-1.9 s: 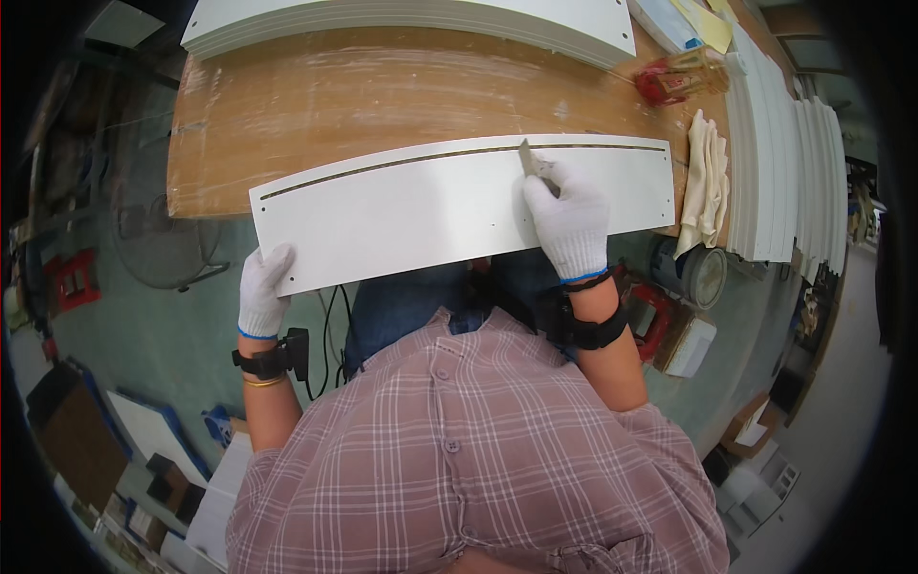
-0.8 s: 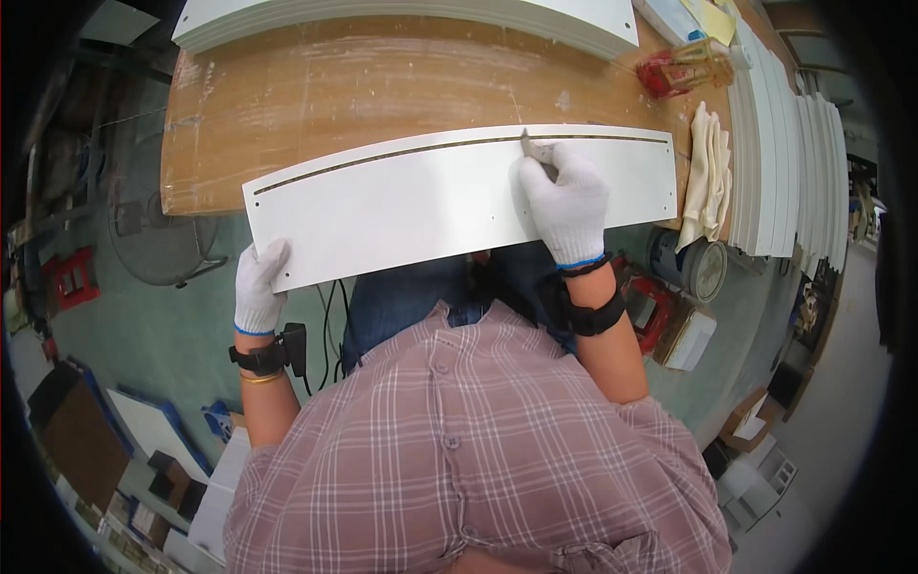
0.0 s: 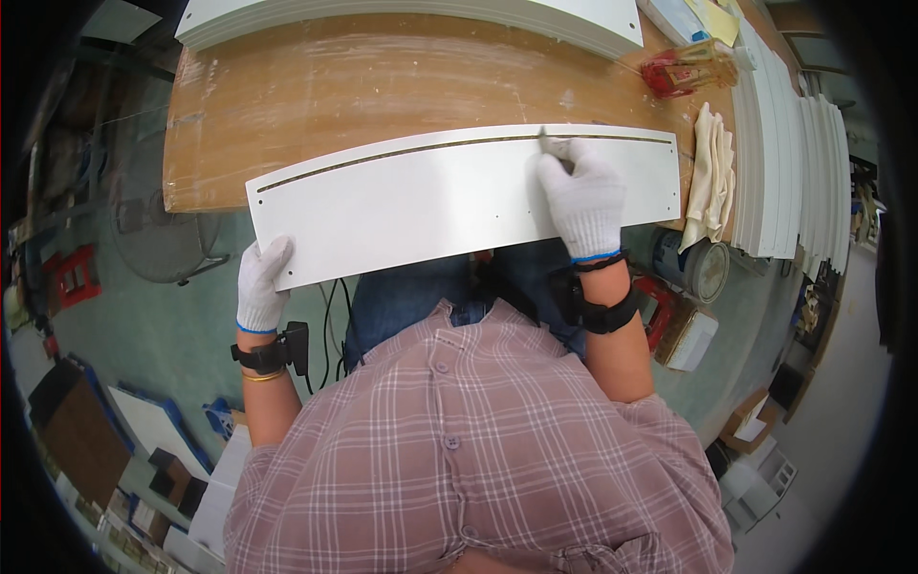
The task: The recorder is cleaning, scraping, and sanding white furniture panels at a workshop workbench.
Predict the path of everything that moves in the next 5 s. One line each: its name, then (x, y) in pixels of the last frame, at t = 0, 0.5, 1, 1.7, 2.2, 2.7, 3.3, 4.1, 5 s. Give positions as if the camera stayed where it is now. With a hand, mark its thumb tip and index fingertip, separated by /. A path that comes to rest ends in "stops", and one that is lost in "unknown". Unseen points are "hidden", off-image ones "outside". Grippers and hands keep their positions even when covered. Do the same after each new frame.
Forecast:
white grooved panel: (465, 197) (464, 196) (462, 196) (462, 195) (462, 194) (464, 194) (463, 193) (468, 189) (475, 179)
small metal blade: (548, 143) (528, 147) (545, 142) (534, 142) (522, 144) (536, 142) (533, 143) (541, 137) (684, 114)
cream cloth: (710, 175) (710, 175) (710, 175) (710, 175) (710, 175) (710, 175) (710, 175) (710, 175) (684, 200)
left hand: (277, 237)/(292, 228) (276, 237)/(291, 229) (276, 239)/(288, 228) (281, 241)/(293, 230) (282, 241)/(294, 231) (282, 241)/(294, 229) (280, 240)/(293, 229) (280, 238)/(293, 227) (268, 228)/(279, 215)
right hand: (547, 158)/(551, 152) (530, 164)/(528, 152) (546, 162)/(549, 144) (539, 160)/(539, 139) (532, 159)/(530, 138) (538, 159)/(534, 138) (535, 158)/(531, 138) (545, 150)/(543, 133) (698, 174)/(711, 158)

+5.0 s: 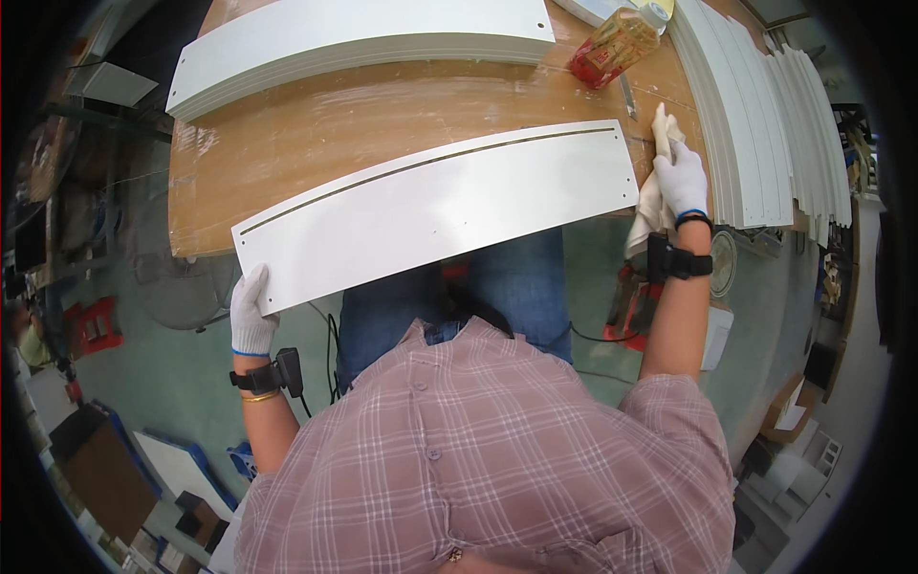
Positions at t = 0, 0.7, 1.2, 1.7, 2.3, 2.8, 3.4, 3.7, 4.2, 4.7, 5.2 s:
white grooved panel: (438, 205) (425, 203) (403, 205) (421, 204) (435, 194) (440, 196) (446, 210) (446, 219) (438, 216) (435, 217) (434, 200)
cream cloth: (654, 187) (277, 333) (558, 207) (297, 313) (659, 219) (661, 150) (667, 133) stops
small blue scraper: hidden hidden hidden hidden hidden hidden (630, 19) (644, 0) outside outside (548, 77)
left hand: (258, 268)/(268, 257) (245, 258)/(274, 243) (240, 253)/(274, 230) (237, 253)/(279, 232) (225, 260)/(267, 240) (240, 248)/(254, 239) (246, 254)/(261, 248) (239, 263)/(252, 256) (211, 250)/(223, 233) (217, 242)/(230, 228) (218, 225)/(229, 223)
right hand: (662, 156)/(674, 137) (320, 332)/(303, 317) (564, 150)/(564, 119) (327, 308)/(309, 309) (676, 195)/(675, 165) (667, 112)/(678, 84) (625, 21)/(636, 17) (636, 0)/outside outside outside (577, 108)/(578, 69)

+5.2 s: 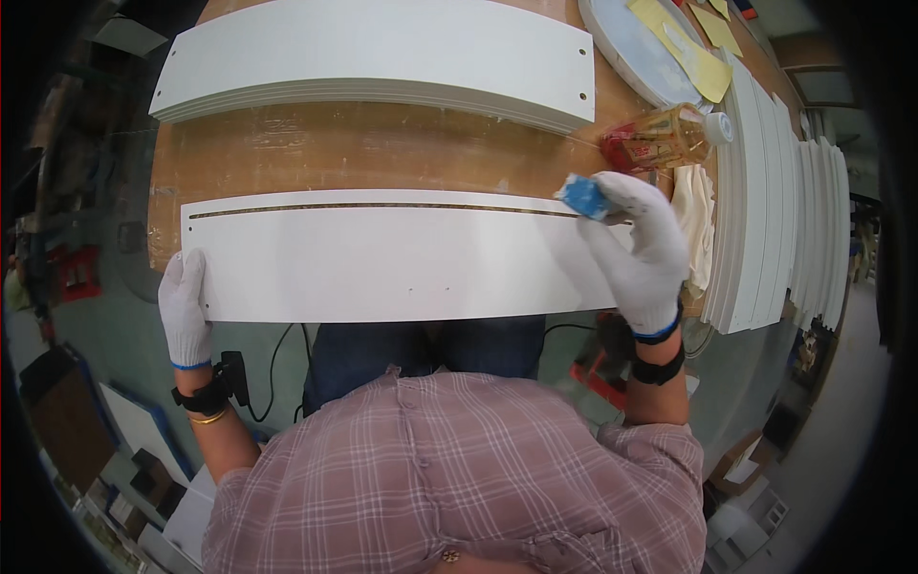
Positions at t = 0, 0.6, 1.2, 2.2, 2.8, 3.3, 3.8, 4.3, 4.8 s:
white grooved panel: (423, 255) (401, 266) (399, 266) (400, 265) (400, 264) (399, 264) (399, 266) (427, 260) (432, 250)
small blue scraper: (582, 197) (477, 212) (477, 217) (469, 217) (483, 214) (465, 207) (460, 207) (773, 148) (695, 86)
left hand: (194, 253)/(206, 247) (181, 273)/(192, 262) (182, 272)/(192, 262) (183, 272)/(192, 260) (186, 272)/(195, 260) (186, 273)/(197, 264) (185, 272)/(197, 263) (201, 260)/(209, 254) (206, 243)/(218, 242)
right hand: (601, 218)/(618, 177) (510, 239)/(508, 204) (517, 240)/(518, 207) (511, 238)/(504, 210) (536, 218)/(534, 181) (516, 204)/(504, 180) (516, 202)/(503, 180) (775, 171)/(774, 148) (682, 85)/(700, 85)

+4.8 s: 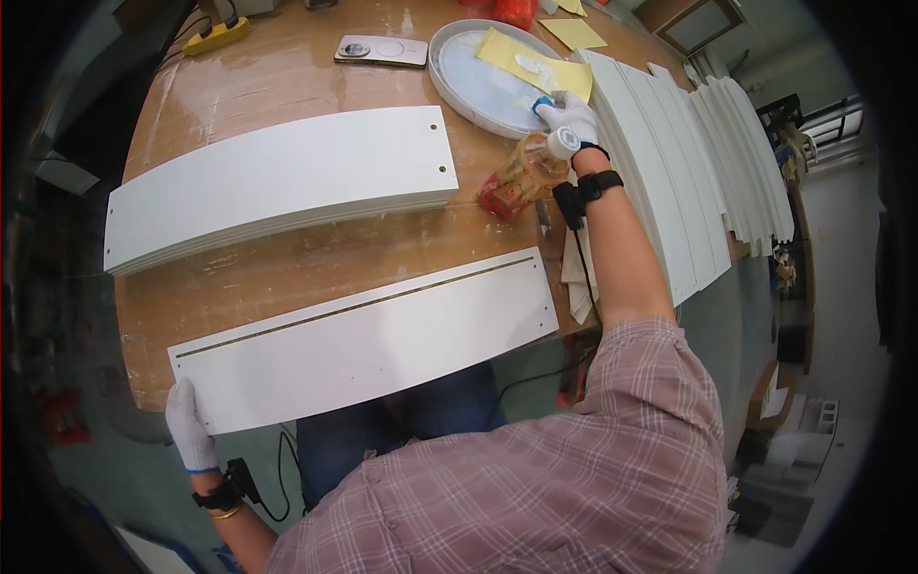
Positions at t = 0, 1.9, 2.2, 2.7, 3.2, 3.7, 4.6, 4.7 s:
white grooved panel: (373, 342) (363, 322) (364, 323) (364, 322) (364, 310) (363, 302) stops
cream cloth: (577, 273) (423, 348) (405, 360) (394, 364) (504, 351) (533, 387) (596, 222) (582, 198)
left hand: (182, 385)/(192, 382) (187, 376)/(199, 378) (187, 375)/(200, 379) (188, 374)/(201, 376) (180, 380)/(174, 374) (499, 437)/(500, 378) (194, 391)/(196, 371) (172, 412)/(173, 408)
right hand: (539, 105)/(559, 95) (392, 305)/(402, 289) (362, 310)/(371, 296) (351, 308)/(361, 300) (514, 287)/(508, 284) (572, 346)/(571, 327) (612, 221)/(631, 187) (562, 230)/(579, 197)

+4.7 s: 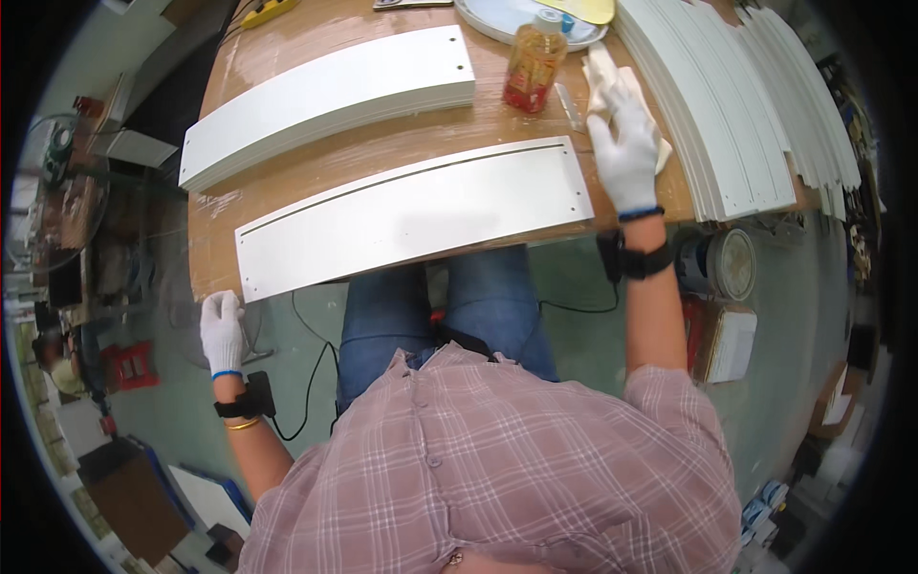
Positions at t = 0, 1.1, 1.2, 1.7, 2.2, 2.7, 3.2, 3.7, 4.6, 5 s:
white grooved panel: (417, 210) (387, 216) (361, 228) (343, 234) (432, 178) (742, 123) (780, 133) (756, 104) (742, 100) (751, 83)
cream cloth: (614, 93) (625, 117) stops
left hand: (226, 291)/(229, 292) (206, 305)/(209, 282) (224, 296)/(241, 267) (187, 259)/(197, 217) (224, 152)/(280, 92) (681, 310)/(674, 296) (322, 192)/(336, 192) (277, 236)/(287, 235) (265, 246)/(276, 242) (215, 207)/(209, 206)
right hand: (592, 119)/(605, 87) (488, 246)/(453, 237) (457, 273)/(419, 261) (675, 260)/(641, 195) (624, 326)/(609, 293) (756, 322)/(750, 296) (806, 221)/(804, 215) (790, 190)/(786, 188) (771, 179)/(775, 199) (766, 214)/(751, 197)

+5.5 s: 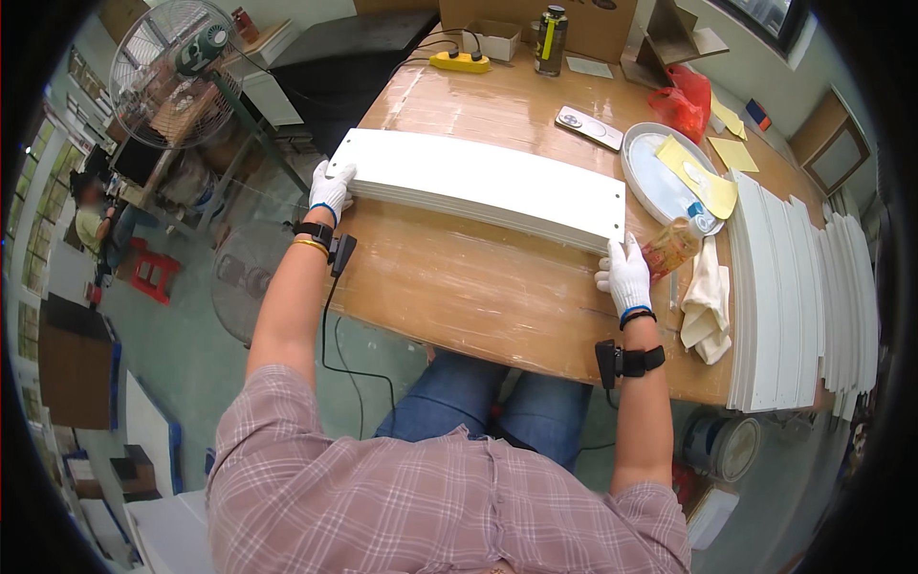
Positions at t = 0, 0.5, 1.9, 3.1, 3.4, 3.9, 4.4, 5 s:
white panel with end holes: (488, 175) (485, 196) (491, 328) (486, 340) stops
small metal blade: (674, 290) (674, 290) (666, 290) (614, 292) (627, 292) (650, 311) (650, 362) (641, 354)
left hand: (353, 166)/(329, 163) (325, 207)/(318, 193) (322, 319)/(332, 319) (322, 334)/(332, 332) stops
right hand: (611, 240)/(619, 232) (614, 260)/(618, 259) (661, 304)/(666, 306) (616, 308)/(619, 290) (622, 308)/(626, 291) (645, 320)/(655, 307) (646, 365)/(657, 353) (641, 368)/(650, 350)

